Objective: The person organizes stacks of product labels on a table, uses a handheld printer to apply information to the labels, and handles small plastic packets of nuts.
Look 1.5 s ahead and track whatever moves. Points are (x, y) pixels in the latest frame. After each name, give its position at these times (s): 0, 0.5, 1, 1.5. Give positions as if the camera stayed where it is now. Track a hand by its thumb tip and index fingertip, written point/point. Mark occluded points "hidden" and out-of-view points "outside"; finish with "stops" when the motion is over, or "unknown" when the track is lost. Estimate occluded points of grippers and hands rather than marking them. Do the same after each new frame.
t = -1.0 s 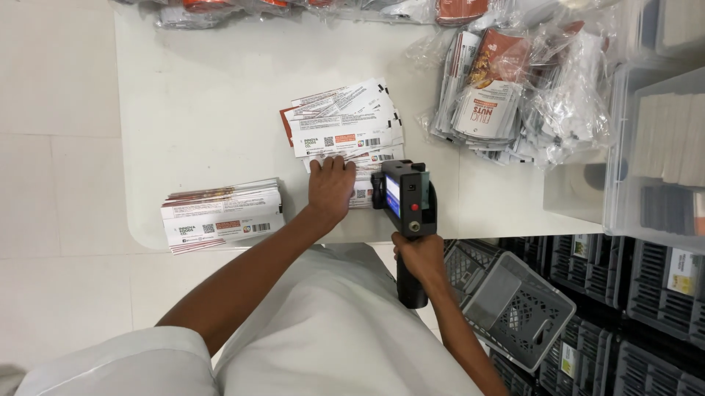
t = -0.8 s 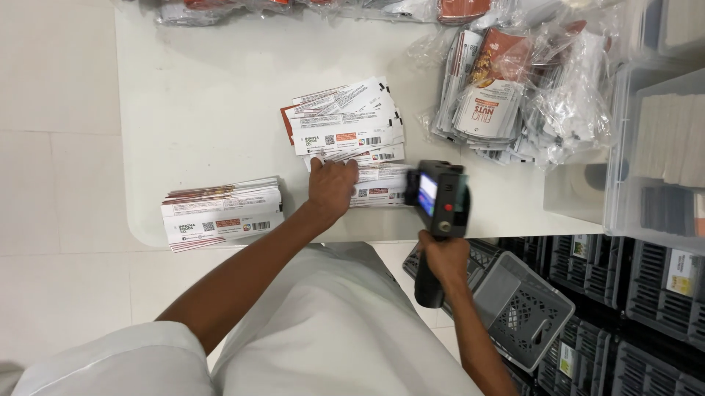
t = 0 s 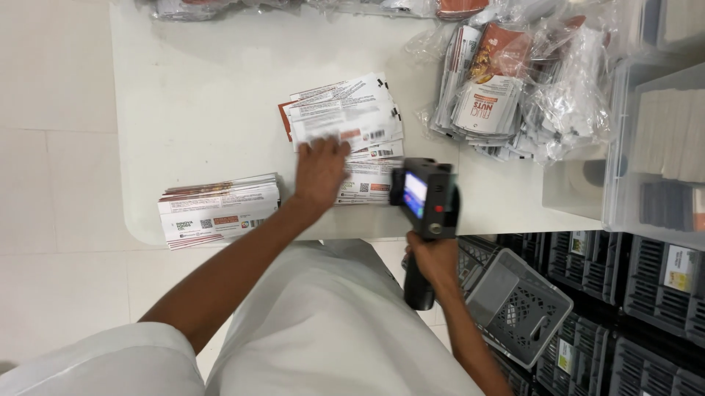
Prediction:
black handheld printer: (427, 202) (451, 204) (455, 200) (432, 197)
white printed product label: (363, 181) (364, 145) (349, 117) hidden
white printed product label: hidden (371, 183) (370, 176) (345, 132)
left hand: (344, 176)/(345, 155) (329, 155)/(332, 141) (352, 181)/(353, 174) (349, 178)/(351, 169)
right hand: (407, 237)/(407, 245) (423, 237)/(423, 245) (425, 233)/(427, 241) (416, 231)/(417, 238)

